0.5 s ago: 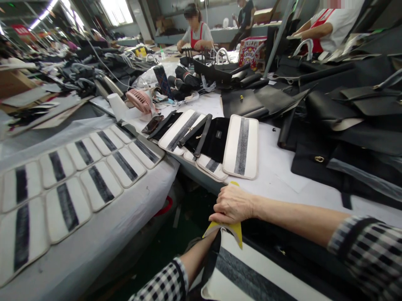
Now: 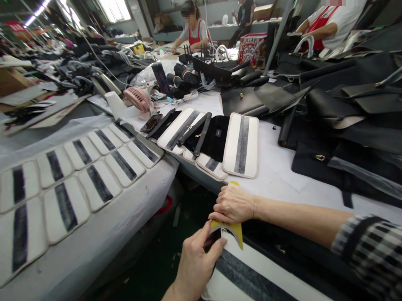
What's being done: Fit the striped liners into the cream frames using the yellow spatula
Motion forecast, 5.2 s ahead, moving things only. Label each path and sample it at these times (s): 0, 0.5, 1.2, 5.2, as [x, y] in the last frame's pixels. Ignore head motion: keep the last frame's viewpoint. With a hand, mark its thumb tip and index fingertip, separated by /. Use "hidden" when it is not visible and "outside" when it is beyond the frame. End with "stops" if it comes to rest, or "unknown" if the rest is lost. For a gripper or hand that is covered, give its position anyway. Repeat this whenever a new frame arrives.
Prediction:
yellow spatula: [231, 215] [233, 215] [241, 225] outside
left hand: [224, 240]/[219, 221] [223, 237]/[220, 226] [223, 240]/[223, 228] unknown
right hand: [211, 217]/[225, 214] [213, 218]/[227, 215] [218, 224]/[233, 226] outside/[185, 297]

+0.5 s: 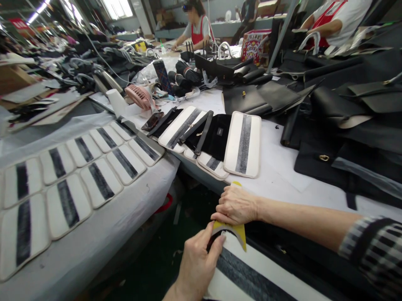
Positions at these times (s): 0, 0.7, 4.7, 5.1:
yellow spatula: [233, 215] [241, 225] outside outside
black bag panel with striped liner: [261, 280] [258, 286] hidden outside
right hand: [213, 218]/[227, 215] [218, 223]/[233, 225] outside/[184, 295] [200, 295]/[181, 300]

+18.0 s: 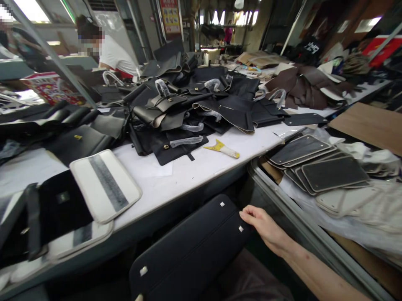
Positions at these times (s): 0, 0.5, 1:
black bag panel with striped liner: [188, 251] [197, 251] [199, 252]

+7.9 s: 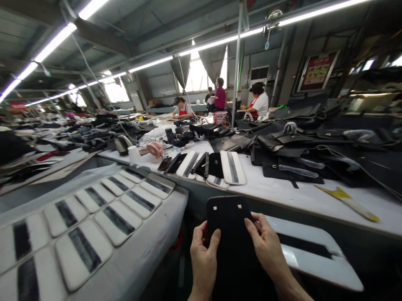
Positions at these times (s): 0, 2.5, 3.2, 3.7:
black bag panel with striped liner: [234, 255] [243, 236] [248, 251] [251, 252]
left hand: [216, 231]/[209, 222] [242, 240]/[224, 201] [239, 222]/[231, 200] [230, 211]/[230, 209]
right hand: [245, 218]/[245, 218] [252, 246]/[239, 251] [243, 204]/[241, 206] [256, 201]/[255, 203]

